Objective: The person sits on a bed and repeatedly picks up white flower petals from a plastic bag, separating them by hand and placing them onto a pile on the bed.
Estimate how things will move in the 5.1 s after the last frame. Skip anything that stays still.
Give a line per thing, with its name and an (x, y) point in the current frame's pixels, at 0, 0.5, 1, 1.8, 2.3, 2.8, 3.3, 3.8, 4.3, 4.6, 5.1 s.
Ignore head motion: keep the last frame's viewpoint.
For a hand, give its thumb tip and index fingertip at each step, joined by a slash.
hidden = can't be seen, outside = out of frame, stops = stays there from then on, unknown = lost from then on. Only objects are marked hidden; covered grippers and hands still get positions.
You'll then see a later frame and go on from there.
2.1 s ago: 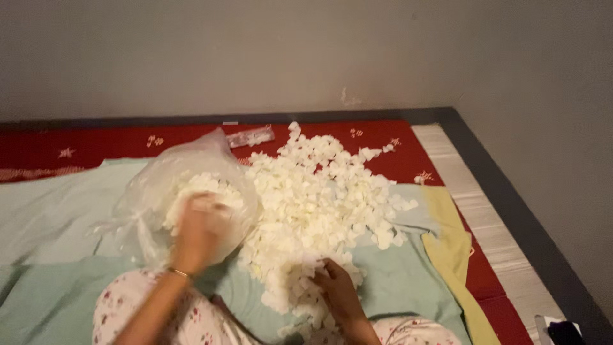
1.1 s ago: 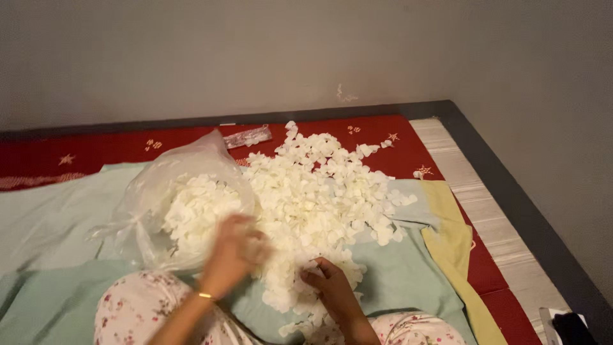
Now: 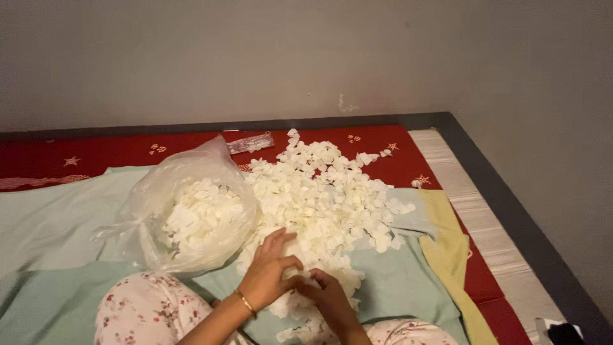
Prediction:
small bunch of white petals: (306, 279) (308, 285) (308, 283) (314, 282) (320, 279) (316, 287) (308, 281) (306, 277) (293, 289) (293, 290) (298, 297)
left hand: (297, 282)/(296, 271) (211, 210)/(209, 207) (294, 296)/(303, 281) (291, 304)/(287, 273) (194, 212)/(191, 200) (312, 281)/(315, 264) (292, 269)/(287, 268) (213, 228)/(205, 206) (283, 295)/(285, 276) (279, 285)/(274, 280) (212, 217)/(213, 215)
right hand: (301, 285)/(300, 281) (302, 281)/(301, 279) (305, 278)/(302, 277) (313, 272)/(309, 271) (325, 264)/(313, 264) (325, 267)/(304, 271) (310, 274)/(308, 273) (316, 269)/(302, 264) (294, 292)/(290, 279) (294, 290)/(291, 282) (302, 289)/(297, 281)

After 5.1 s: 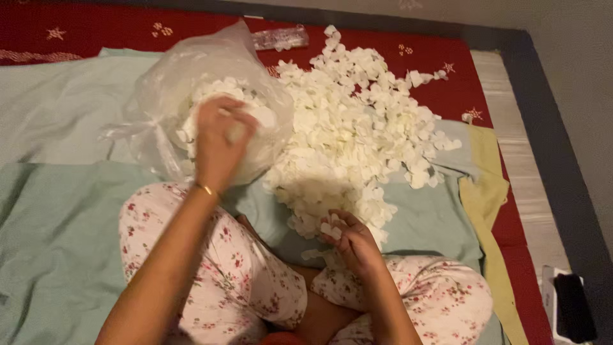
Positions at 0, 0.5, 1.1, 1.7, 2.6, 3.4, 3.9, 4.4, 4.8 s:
small bunch of white petals: (332, 228) (323, 226) (319, 232) (322, 232) hidden hidden hidden hidden hidden
handful of white petals: hidden hidden hidden hidden hidden hidden (324, 187) (362, 200) (355, 214)
left hand: (250, 132)/(251, 130) (317, 245)/(314, 236) (314, 251)/(308, 243) (232, 136)/(231, 131) (254, 129)/(253, 126) (207, 108)/(187, 87) (309, 191)/(317, 174) (328, 214)/(327, 187) (331, 230)/(329, 217)
right hand: (338, 222)/(332, 212) (333, 224)/(324, 212) (329, 231)/(320, 220) (333, 234)/(323, 224) (334, 231)/(312, 227) (333, 228)/(314, 222) (312, 184)/(318, 162) (364, 201)/(361, 198) (352, 220)/(351, 212)

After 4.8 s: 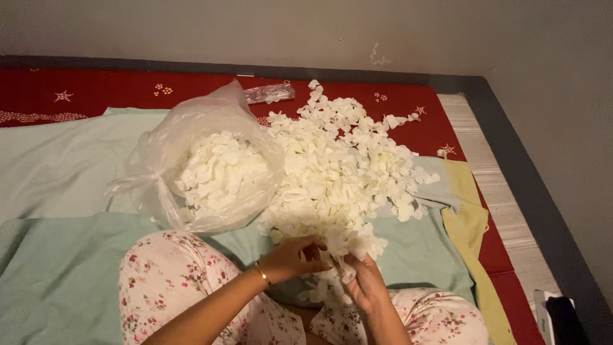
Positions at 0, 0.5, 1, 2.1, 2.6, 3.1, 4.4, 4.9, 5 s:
handful of white petals: (347, 249) (348, 259) (335, 261) (325, 271) (330, 272) (342, 231) (344, 239) stops
left hand: (325, 266)/(322, 254) (309, 241)/(309, 242) (296, 235)/(297, 218) (321, 255)/(319, 248) (248, 173)/(243, 161) (339, 214)/(335, 210) (320, 226)/(317, 225) (239, 158)/(235, 154) (221, 159)/(211, 143)
right hand: (344, 255)/(343, 248) (347, 262)/(345, 250) (334, 263)/(332, 251) (324, 275)/(319, 259) (330, 272)/(323, 255) (346, 231)/(340, 218) stops

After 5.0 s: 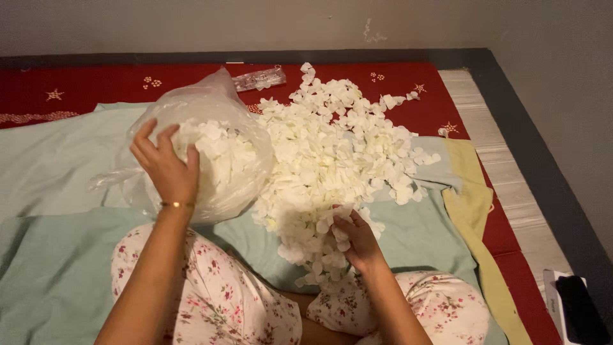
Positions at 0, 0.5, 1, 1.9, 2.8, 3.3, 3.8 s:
left hand: (202, 148)/(191, 132) (311, 213)/(306, 214) (269, 186)/(262, 174) (278, 199)/(274, 197) (321, 234)/(316, 227) (318, 233)/(309, 223) (212, 150)/(214, 143)
right hand: (337, 218)/(333, 209) (331, 222)/(327, 216) (330, 219)/(326, 214) (337, 218)/(330, 216) (333, 221)/(330, 227) (330, 222)/(326, 224) (335, 220)/(332, 222)

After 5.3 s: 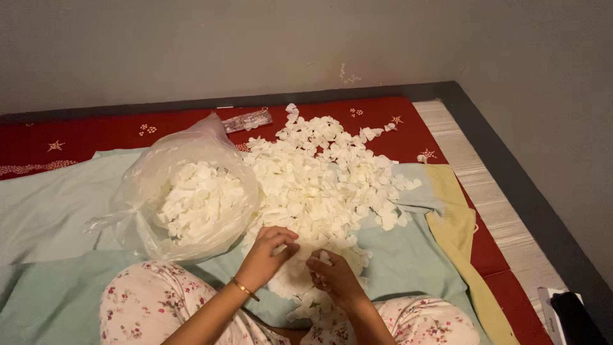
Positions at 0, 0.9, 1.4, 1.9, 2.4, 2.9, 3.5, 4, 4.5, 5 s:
handful of white petals: (323, 264) (319, 275) (318, 270) (307, 287) (305, 284) (310, 273) (306, 274) (304, 259) hidden hidden
left hand: (293, 247)/(292, 245) (275, 236)/(274, 235) (221, 213)/(213, 203) (295, 257)/(298, 253) (212, 193)/(209, 189) (254, 237)/(250, 218) (288, 276)/(294, 273) (292, 257)/(289, 264) (230, 227)/(215, 214) (289, 311)/(295, 288)
right hand: (310, 260)/(311, 263) (315, 256)/(300, 264) (330, 241)/(302, 247) (320, 249)/(290, 266) (305, 262)/(289, 257) (329, 243)/(299, 247) (331, 245)/(294, 250) (333, 244)/(295, 248) (309, 322)/(310, 301) (300, 307)/(302, 300)

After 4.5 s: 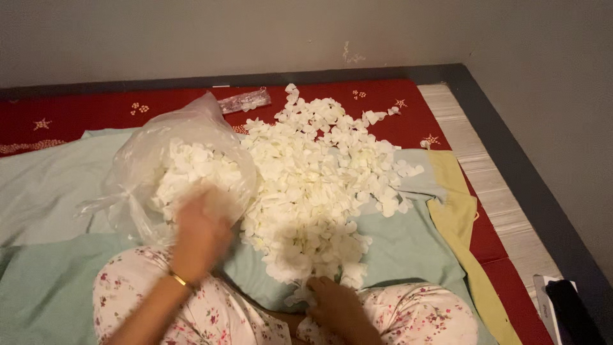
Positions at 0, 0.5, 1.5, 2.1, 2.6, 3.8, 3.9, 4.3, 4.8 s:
small cluster of white petals: (305, 292) (294, 288) (321, 258) (327, 265) hidden hidden hidden hidden hidden
left hand: (229, 213)/(213, 199) (289, 298)/(295, 275) (173, 170)/(170, 165) (313, 273)/(319, 252) (237, 191)/(236, 181) (186, 170)/(182, 160) (193, 186)/(188, 170) (295, 243)/(298, 228) (321, 254)/(315, 240)
right hand: (308, 308)/(309, 287) (300, 293)/(301, 287) (325, 252)/(320, 252) (330, 258)/(326, 257) (359, 239)/(353, 240) (343, 248)/(349, 234) (341, 255)/(353, 229) (335, 241)/(335, 232) (341, 238)/(339, 237)

